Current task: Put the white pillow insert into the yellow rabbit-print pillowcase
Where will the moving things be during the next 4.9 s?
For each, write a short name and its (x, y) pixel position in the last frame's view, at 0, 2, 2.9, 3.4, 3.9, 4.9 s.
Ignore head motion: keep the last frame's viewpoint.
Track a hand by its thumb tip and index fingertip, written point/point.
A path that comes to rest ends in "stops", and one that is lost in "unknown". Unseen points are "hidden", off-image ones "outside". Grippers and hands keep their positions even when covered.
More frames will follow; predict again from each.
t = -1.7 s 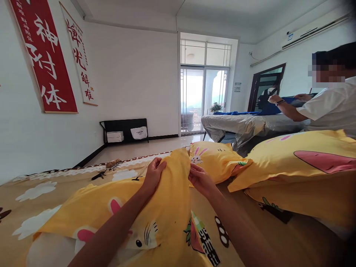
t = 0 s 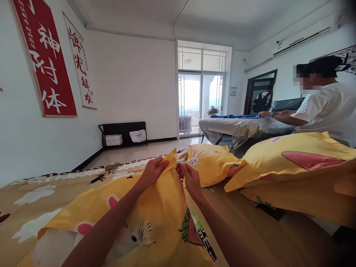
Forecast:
yellow rabbit-print pillowcase: (139, 226) (152, 235) (148, 189) (160, 213) (163, 212) (181, 215)
white pillow insert: (83, 251) (113, 245) (96, 243) (101, 243) (114, 224) (147, 222)
right hand: (178, 166)/(175, 170) (184, 144)/(184, 146) (158, 89)/(159, 92) (169, 89)/(177, 92) (171, 116)/(182, 114) (205, 117)/(210, 123)

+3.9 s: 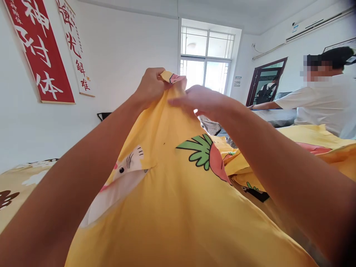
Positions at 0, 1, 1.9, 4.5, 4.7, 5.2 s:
yellow rabbit-print pillowcase: (159, 189) (175, 193) (141, 187) (126, 226) (128, 220) (138, 209)
white pillow insert: (114, 197) (144, 197) (98, 208) hidden hidden hidden
left hand: (176, 82)/(169, 83) (152, 163)/(149, 166) (110, 142)/(104, 149) unknown
right hand: (169, 101)/(180, 99) (203, 104)/(207, 110) (184, 118)/(184, 122) (188, 164)/(187, 165) (188, 164)/(187, 165) (180, 162)/(179, 162)

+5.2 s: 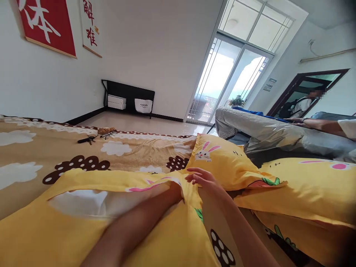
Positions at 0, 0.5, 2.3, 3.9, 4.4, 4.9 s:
yellow rabbit-print pillowcase: (113, 236) (131, 229) (98, 235) (103, 238) stops
white pillow insert: hidden (102, 215) hidden (110, 254) (109, 254) (112, 254)

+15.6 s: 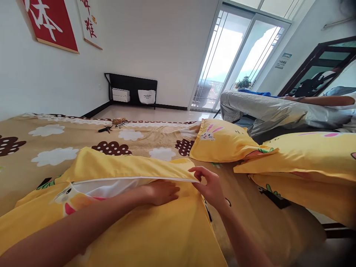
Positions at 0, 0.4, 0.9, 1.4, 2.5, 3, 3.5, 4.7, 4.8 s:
yellow rabbit-print pillowcase: (125, 219) (120, 219) (138, 208) (132, 185) (128, 201) (123, 207) (117, 208) (122, 201) (123, 200)
white pillow insert: (114, 189) (116, 191) (139, 195) (125, 192) (128, 171) (140, 186) (134, 192) (146, 192) (147, 193)
left hand: (181, 196)/(181, 196) (183, 207)/(190, 199) (133, 146)/(132, 145) (107, 127)/(96, 132) (149, 183)/(149, 178) (160, 184)/(155, 187) (188, 220)/(183, 220) (203, 224)/(205, 217) (195, 229)/(199, 220)
right hand: (192, 180)/(189, 173) (190, 162)/(190, 168) (201, 154)/(201, 157) (210, 123)/(210, 124) (165, 198)/(164, 181) (188, 234)/(192, 228) outside (217, 235)/(213, 240) (221, 231)/(218, 230)

